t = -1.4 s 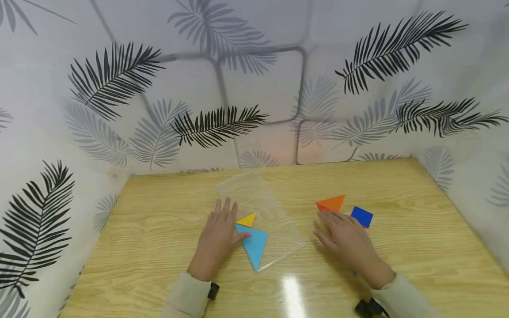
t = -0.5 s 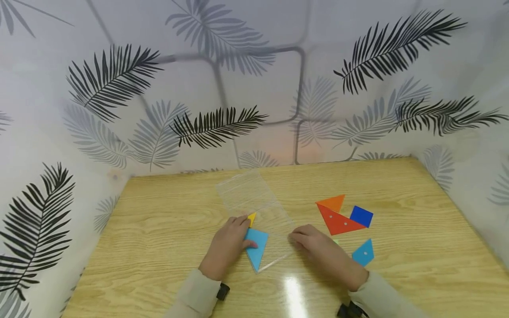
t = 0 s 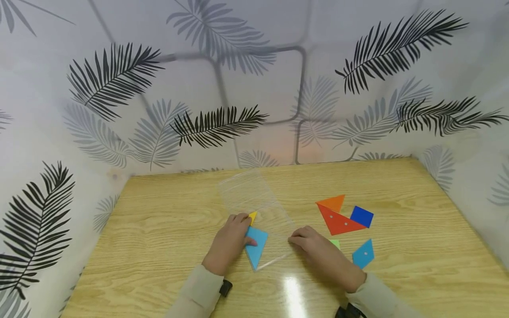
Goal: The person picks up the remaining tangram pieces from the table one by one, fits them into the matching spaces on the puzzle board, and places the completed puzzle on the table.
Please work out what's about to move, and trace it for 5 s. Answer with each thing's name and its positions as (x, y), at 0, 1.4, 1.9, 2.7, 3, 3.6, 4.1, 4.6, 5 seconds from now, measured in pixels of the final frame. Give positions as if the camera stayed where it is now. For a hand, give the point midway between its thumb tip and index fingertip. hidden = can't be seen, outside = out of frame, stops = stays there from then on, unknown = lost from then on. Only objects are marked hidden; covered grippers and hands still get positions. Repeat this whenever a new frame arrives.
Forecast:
clear plastic tangram case: (261, 216) (272, 213) (280, 212) (289, 209) stops
left hand: (256, 227) (266, 221) (274, 220) (282, 215) stops
right hand: (291, 237) (296, 242) (305, 242) (311, 240) (310, 240) (308, 239) (318, 228) (333, 218) (332, 217)

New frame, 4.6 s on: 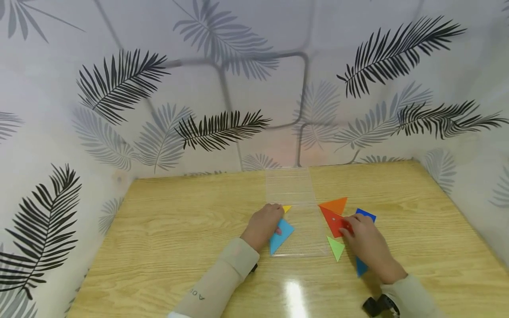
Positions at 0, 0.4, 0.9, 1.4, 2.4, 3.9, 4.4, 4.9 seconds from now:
large red triangle piece: (336, 223) (336, 223) (336, 225) (335, 230) (340, 236) (310, 247) (302, 248) (296, 247)
right hand: (336, 221) (335, 219) (332, 223) (332, 228) (342, 231) (312, 245) (304, 247) (299, 247)

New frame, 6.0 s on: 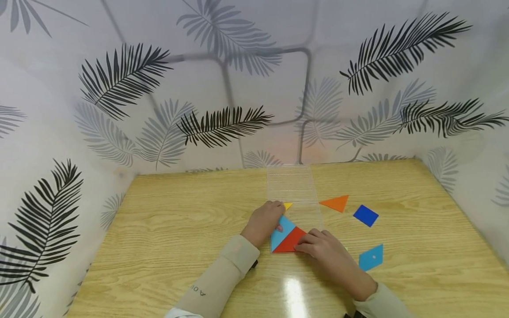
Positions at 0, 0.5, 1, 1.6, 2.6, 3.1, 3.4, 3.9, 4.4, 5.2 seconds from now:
right hand: (297, 243) (297, 243) (300, 241) (301, 240) (301, 239) (301, 240) (301, 240) (302, 240) (302, 241) (343, 248)

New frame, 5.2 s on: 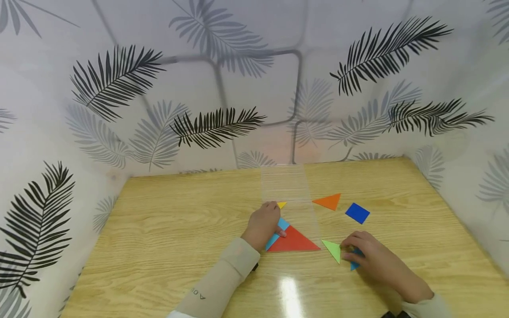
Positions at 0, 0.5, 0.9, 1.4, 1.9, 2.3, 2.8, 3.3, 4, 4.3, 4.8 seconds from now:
blue parallelogram piece: (357, 258) (363, 258) (357, 257) (355, 252) (343, 236) (325, 227) (313, 227) stops
right hand: (336, 245) (351, 251) (350, 252) (345, 246) (331, 223) (317, 213) (306, 212) stops

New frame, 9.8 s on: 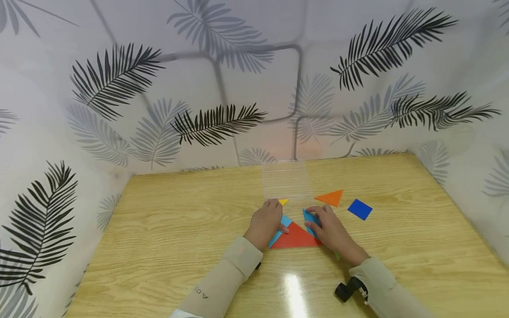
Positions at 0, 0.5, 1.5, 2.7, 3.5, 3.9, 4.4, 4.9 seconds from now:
dark blue square piece: (360, 209) (360, 209) (361, 207) (335, 217) (306, 215) (306, 216) (305, 217) (297, 212)
right hand: (303, 212) (334, 204) (354, 203) (333, 208) (306, 208) (304, 214) (303, 215) (295, 211)

